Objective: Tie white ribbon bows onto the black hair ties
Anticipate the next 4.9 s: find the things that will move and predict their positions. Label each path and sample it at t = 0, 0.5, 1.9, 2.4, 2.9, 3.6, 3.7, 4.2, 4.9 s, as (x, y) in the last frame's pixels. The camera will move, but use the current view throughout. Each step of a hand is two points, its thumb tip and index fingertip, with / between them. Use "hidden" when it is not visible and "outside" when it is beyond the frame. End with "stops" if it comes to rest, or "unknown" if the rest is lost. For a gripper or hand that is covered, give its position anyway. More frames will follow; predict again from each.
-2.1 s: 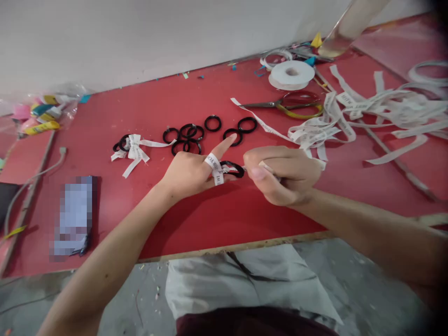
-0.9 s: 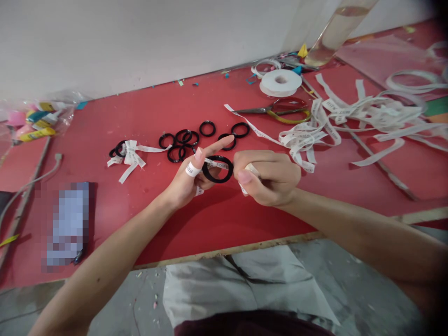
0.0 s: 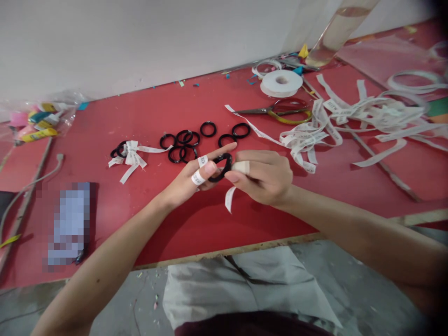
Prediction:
white printed ribbon: (210, 169) (206, 167) (204, 167) (204, 167) (204, 170) (201, 166) (200, 163) (209, 159) (219, 150)
black hair tie: (220, 167) (214, 156) (217, 157) (218, 159) (216, 161) (214, 155) (213, 155) (222, 148) (220, 141)
left hand: (217, 166)/(236, 148) (200, 138)/(234, 145) (220, 158)/(218, 130) unknown
right hand: (228, 171)/(232, 184) (219, 168)/(215, 164) (216, 166)/(218, 173) (216, 168)/(220, 175) (214, 171)/(214, 172) (214, 165)/(224, 175) (214, 164)/(224, 172) (214, 157)/(214, 164) (216, 153)/(216, 157)

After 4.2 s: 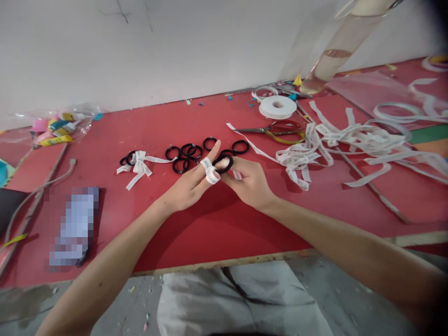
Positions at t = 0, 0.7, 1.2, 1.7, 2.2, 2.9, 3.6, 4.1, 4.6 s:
white printed ribbon: (211, 172) (220, 165) (220, 164) (226, 166) (223, 163) (216, 167) (210, 156) (214, 166) (211, 160)
left hand: (216, 174)/(224, 149) (215, 171)/(219, 162) (214, 167)/(218, 159) (213, 170)/(225, 163) (216, 169)/(222, 158) (208, 162)/(214, 150) (197, 156)/(205, 146) (208, 168)/(219, 152) (208, 162)/(206, 144)
right hand: (215, 171)/(216, 177) (218, 168)/(217, 170) (215, 164)/(215, 168) (217, 168)/(220, 170) (217, 164)/(221, 167) (219, 162)/(222, 163) (218, 159)/(214, 157) (216, 165)/(217, 146) (214, 163)/(213, 161)

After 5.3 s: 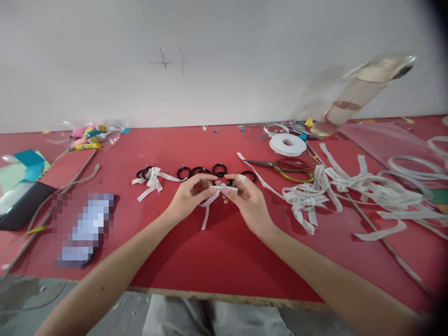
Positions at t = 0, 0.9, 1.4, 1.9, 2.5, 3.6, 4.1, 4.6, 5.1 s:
white printed ribbon: (219, 189) (225, 189) (220, 192) (222, 189) (223, 193) (223, 195) (221, 190) (213, 187) (208, 184)
left hand: (217, 189)/(217, 181) (222, 199)/(222, 198) (221, 197)/(214, 199) (218, 192)/(212, 195) (220, 195)/(215, 201) (219, 186)/(221, 190) (216, 177)/(217, 179) (208, 170)/(209, 174) (202, 165)/(202, 170)
right hand: (223, 188)/(225, 178) (231, 184)/(232, 177) (218, 196)/(222, 176) (220, 194)/(222, 175) (229, 184)/(224, 182) (223, 189)/(220, 192) (224, 182)/(218, 186) (216, 191)/(217, 182) (219, 191)/(216, 184)

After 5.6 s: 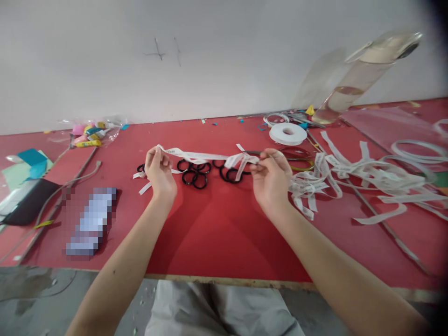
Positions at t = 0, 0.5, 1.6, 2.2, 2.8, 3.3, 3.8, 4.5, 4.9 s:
white printed ribbon: (206, 157) (221, 184) (212, 214) (244, 184) (240, 175) (241, 201) (213, 193) (203, 170) (203, 174)
black hair tie: (234, 175) hidden hidden hidden hidden hidden (258, 183) stops
left hand: (162, 146)/(163, 156) (207, 166)/(200, 180) (201, 193)/(187, 204) (222, 170)/(234, 170) (239, 187)/(236, 200) (243, 235)/(254, 245) (231, 192)/(244, 197) (198, 152)/(225, 149) (211, 161)/(211, 154)
right hand: (258, 161)/(265, 155) (216, 184)/(211, 179) (239, 167)/(223, 164) (239, 164)/(232, 166) (254, 158)/(247, 157) (256, 159)/(253, 166) (225, 182)/(208, 178) (218, 176)/(219, 184) (210, 190)/(214, 196)

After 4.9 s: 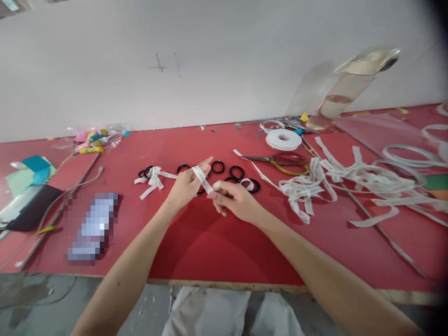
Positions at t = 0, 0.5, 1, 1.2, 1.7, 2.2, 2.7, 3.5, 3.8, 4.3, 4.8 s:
white printed ribbon: (202, 179) (215, 197) (202, 179) (197, 180) (202, 180) (194, 180) (193, 187) (274, 186) (222, 191) (212, 189) (206, 196)
left hand: (209, 167)/(209, 160) (234, 215)/(231, 213) (195, 158)/(226, 167) (187, 156)/(225, 170) (206, 163)/(220, 162) (194, 162)/(217, 160) (199, 174)/(236, 172) (194, 164)/(219, 159) (206, 173)/(227, 169) (222, 183)/(254, 190) (208, 179)/(228, 216)
right hand: (208, 194)/(212, 201) (222, 177)/(216, 185) (215, 186)/(211, 171) (213, 188)/(214, 190) (212, 189)/(218, 200) (213, 188)/(209, 194) (207, 201)/(199, 198) unknown

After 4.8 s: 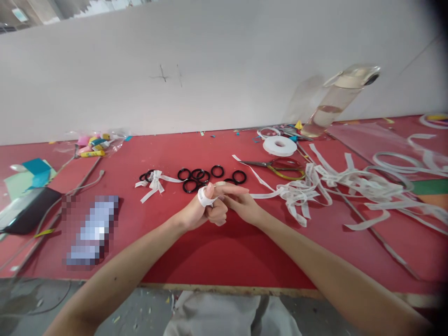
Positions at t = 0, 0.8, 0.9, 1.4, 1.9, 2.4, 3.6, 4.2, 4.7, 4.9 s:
white printed ribbon: (207, 198) (212, 182) (211, 184) (212, 193) (207, 198) (208, 196) (215, 203) (216, 203) (228, 189) (230, 187)
left hand: (210, 182)/(229, 218) (203, 169)/(225, 167) (204, 169)/(223, 167) (213, 172)/(223, 165) (211, 171)/(221, 163) (215, 173)/(225, 164) (214, 205)/(217, 209) (214, 205)/(213, 208) (226, 209)/(217, 209) (230, 210)/(231, 207)
right hand: (219, 196)/(206, 194) (224, 186)/(223, 190) (220, 192)/(220, 196) (210, 201)/(204, 202) (203, 221)/(196, 195) (202, 222)/(195, 196) (215, 204)/(207, 199) (218, 197)/(212, 195) (241, 175)/(245, 182) (254, 161)/(254, 169)

